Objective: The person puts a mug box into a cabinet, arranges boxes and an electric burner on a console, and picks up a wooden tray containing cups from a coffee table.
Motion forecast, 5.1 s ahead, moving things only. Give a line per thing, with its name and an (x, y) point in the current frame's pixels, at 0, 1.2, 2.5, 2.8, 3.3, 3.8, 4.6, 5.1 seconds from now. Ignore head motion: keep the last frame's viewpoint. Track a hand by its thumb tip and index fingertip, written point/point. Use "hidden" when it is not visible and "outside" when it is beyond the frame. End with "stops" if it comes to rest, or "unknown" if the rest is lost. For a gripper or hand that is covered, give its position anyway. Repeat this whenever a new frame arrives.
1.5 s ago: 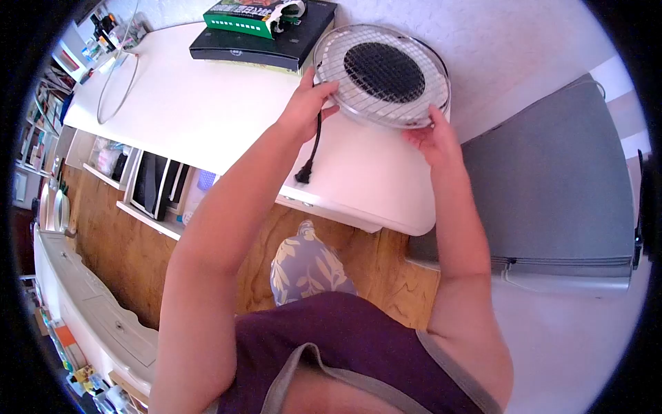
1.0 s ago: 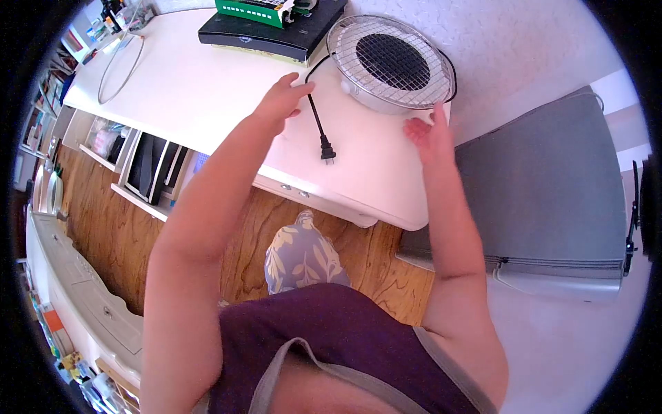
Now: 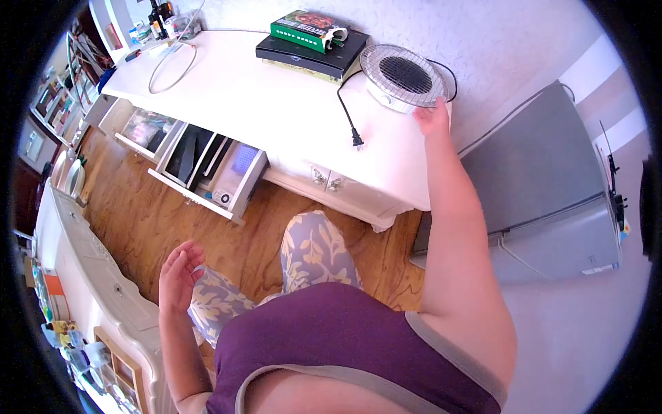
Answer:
glass teapot with brown handle: hidden hidden hidden hidden hidden (251, 172) (416, 62) (421, 67)
right hand: (438, 97)/(429, 96) (175, 251)/(172, 247) (157, 219)/(159, 216) (150, 221)/(152, 218) (115, 271)/(98, 255) (248, 215)/(205, 174) (408, 72)/(414, 48) (385, 90)/(384, 77)

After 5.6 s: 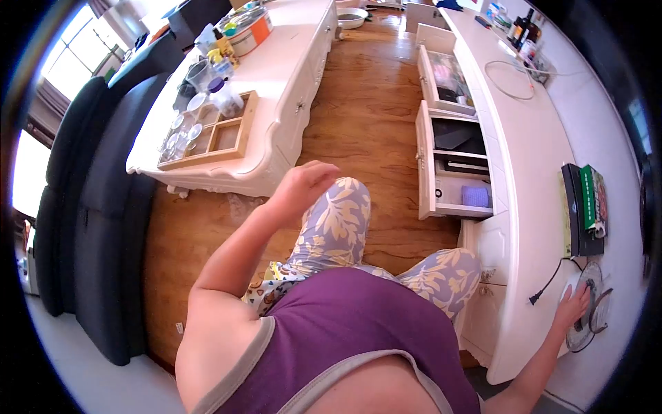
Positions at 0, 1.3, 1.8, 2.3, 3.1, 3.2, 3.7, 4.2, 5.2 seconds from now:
wooden tray with glass cups and a jar: (210, 132) (210, 132) (206, 137) (204, 139) (217, 140) (215, 140) (221, 140) (233, 143) (235, 143)
left hand: (333, 182)/(336, 172) (192, 185)/(194, 181) (192, 192)/(196, 188) (167, 175)/(178, 171) (168, 170)/(176, 164) (166, 167)/(174, 161) (176, 171)/(182, 165) (180, 174)/(187, 166) (182, 171)/(190, 165)
right hand: (573, 289)/(586, 283) (240, 142)/(252, 137) (238, 140)/(246, 147) (232, 145)/(240, 146) (259, 144)/(266, 134) (258, 144)/(265, 133) (264, 136)/(271, 123) (267, 130)/(277, 122) (278, 129)/(287, 128)

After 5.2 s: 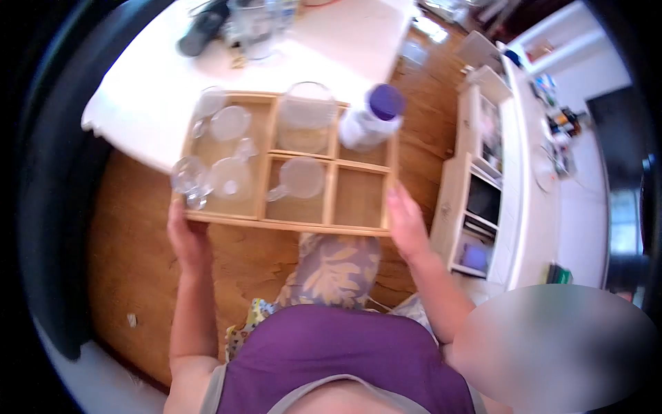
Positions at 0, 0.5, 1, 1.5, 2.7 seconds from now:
wooden tray with glass cups and a jar: (287, 162) (269, 170) (294, 167) (283, 164) (312, 232)
left hand: (178, 198)/(192, 181) (172, 209)/(185, 189) (173, 213)/(185, 193) (174, 209)/(185, 189) (165, 288)/(173, 257)
right hand: (393, 193)/(389, 182) (396, 193)/(386, 181) (398, 195)/(390, 182) (390, 198)/(385, 184) (420, 273)/(417, 251)

